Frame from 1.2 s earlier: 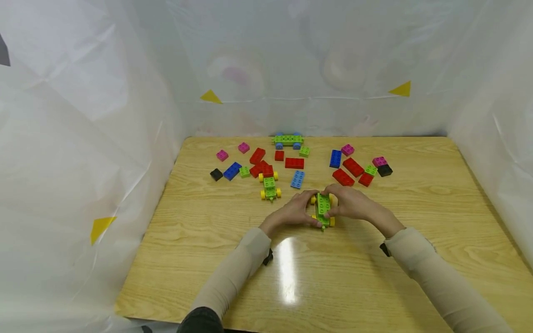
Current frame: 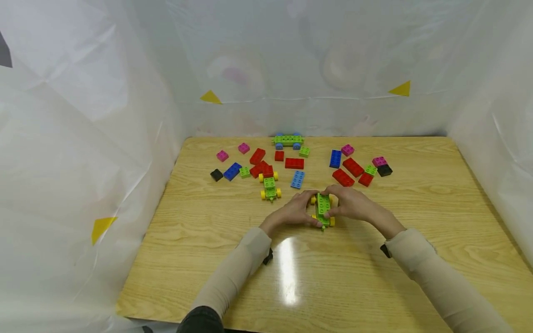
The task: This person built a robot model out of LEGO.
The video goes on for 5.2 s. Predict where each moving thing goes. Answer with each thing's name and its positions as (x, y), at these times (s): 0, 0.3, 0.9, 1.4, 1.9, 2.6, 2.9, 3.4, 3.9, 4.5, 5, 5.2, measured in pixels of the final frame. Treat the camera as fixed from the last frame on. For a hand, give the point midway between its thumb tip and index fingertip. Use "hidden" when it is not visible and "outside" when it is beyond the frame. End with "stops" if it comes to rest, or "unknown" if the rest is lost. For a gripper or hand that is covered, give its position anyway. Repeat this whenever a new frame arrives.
small square red brick: (366, 179) (366, 179) (366, 179) (366, 179) (366, 179) (365, 180) (365, 179) (366, 182) (357, 179) (326, 192) stops
right hand: (326, 206) (325, 206) (326, 205) (336, 191) (369, 181) (368, 181) (368, 181) (368, 183) (360, 182) (329, 194) stops

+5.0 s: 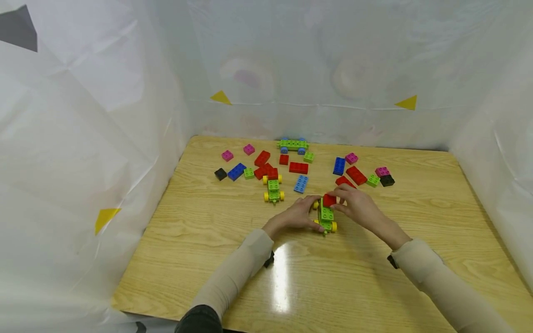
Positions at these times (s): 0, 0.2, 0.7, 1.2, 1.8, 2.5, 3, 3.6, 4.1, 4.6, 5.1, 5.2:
green LEGO car base with yellow wheels: (326, 216) (326, 216) (326, 216) (326, 216) (326, 216) (326, 216) (326, 216) (325, 209) (326, 198) (325, 192) (325, 186) (326, 185)
small square red brick: (330, 200) (329, 200) (329, 200) (328, 201) (327, 200) (327, 200) (327, 199) (327, 192) (328, 183) (328, 176) (328, 170) (328, 169)
left hand: (327, 212) (326, 212) (326, 212) (326, 212) (327, 212) (326, 213) (326, 211) (323, 207) (321, 205) stops
right hand: (332, 202) (332, 202) (332, 203) (330, 202) (328, 202) (328, 204) (329, 203) (329, 196) (329, 185) (329, 178) (328, 172) (328, 171)

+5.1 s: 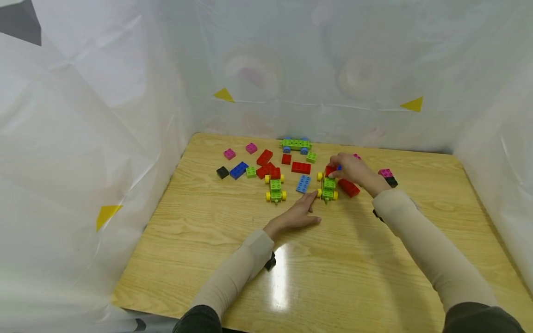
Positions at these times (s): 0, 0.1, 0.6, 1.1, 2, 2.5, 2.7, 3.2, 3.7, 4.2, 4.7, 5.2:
light blue LEGO plate: (303, 184) (303, 184) (303, 184) (305, 182) (306, 203) (306, 206) stops
long red brick: (349, 188) (349, 188) (349, 188) (349, 188) (349, 188) (349, 188) (349, 188) (350, 188) (356, 189) (358, 188) (326, 206) (321, 208)
left hand: (322, 205) (322, 205) (305, 184) (307, 187) (302, 201) (303, 206) (304, 207) stops
right hand: (331, 172) (331, 172) (331, 169) (332, 169) (332, 167) (349, 169) (356, 176) (351, 185) (356, 187) (356, 186) (323, 204) (319, 208)

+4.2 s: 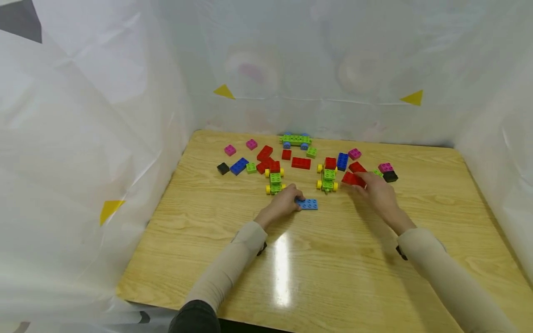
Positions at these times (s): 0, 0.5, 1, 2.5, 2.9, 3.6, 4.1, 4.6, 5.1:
long red brick: (354, 180) (322, 199) (318, 201) stops
left hand: (306, 205) (306, 205) (305, 204) (305, 204) (305, 204) (305, 201) (276, 175) (263, 166) (271, 163)
right hand: (356, 181) (323, 199) (319, 203) (314, 203) stops

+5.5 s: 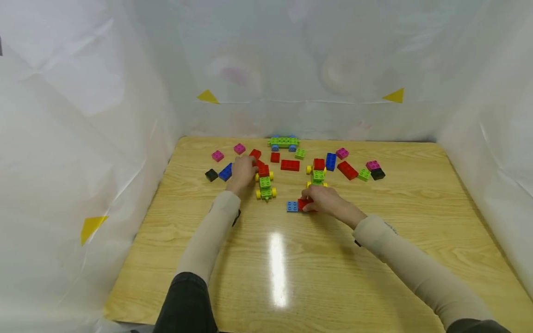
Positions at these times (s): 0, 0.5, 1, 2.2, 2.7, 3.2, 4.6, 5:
long red brick: (258, 165) (258, 164) (256, 160) (287, 204) (289, 205) (292, 205) stops
left hand: (259, 167) (259, 166) (257, 161) (290, 204) (293, 207) stops

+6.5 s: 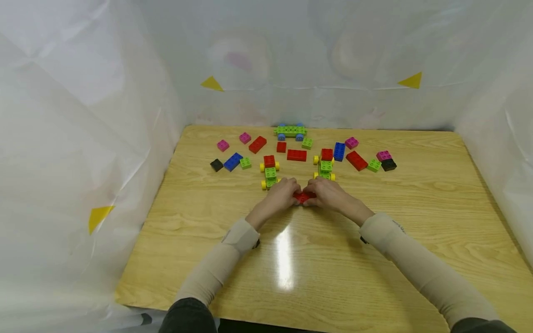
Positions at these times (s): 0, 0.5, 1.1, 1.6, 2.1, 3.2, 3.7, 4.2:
small square lime green brick: (245, 163) (245, 163) (245, 163) (245, 163) (245, 163) (247, 164) (247, 169) (244, 175)
left hand: (302, 199) (302, 200) (303, 199) (303, 199) (301, 199) (248, 164) (247, 168) (246, 174)

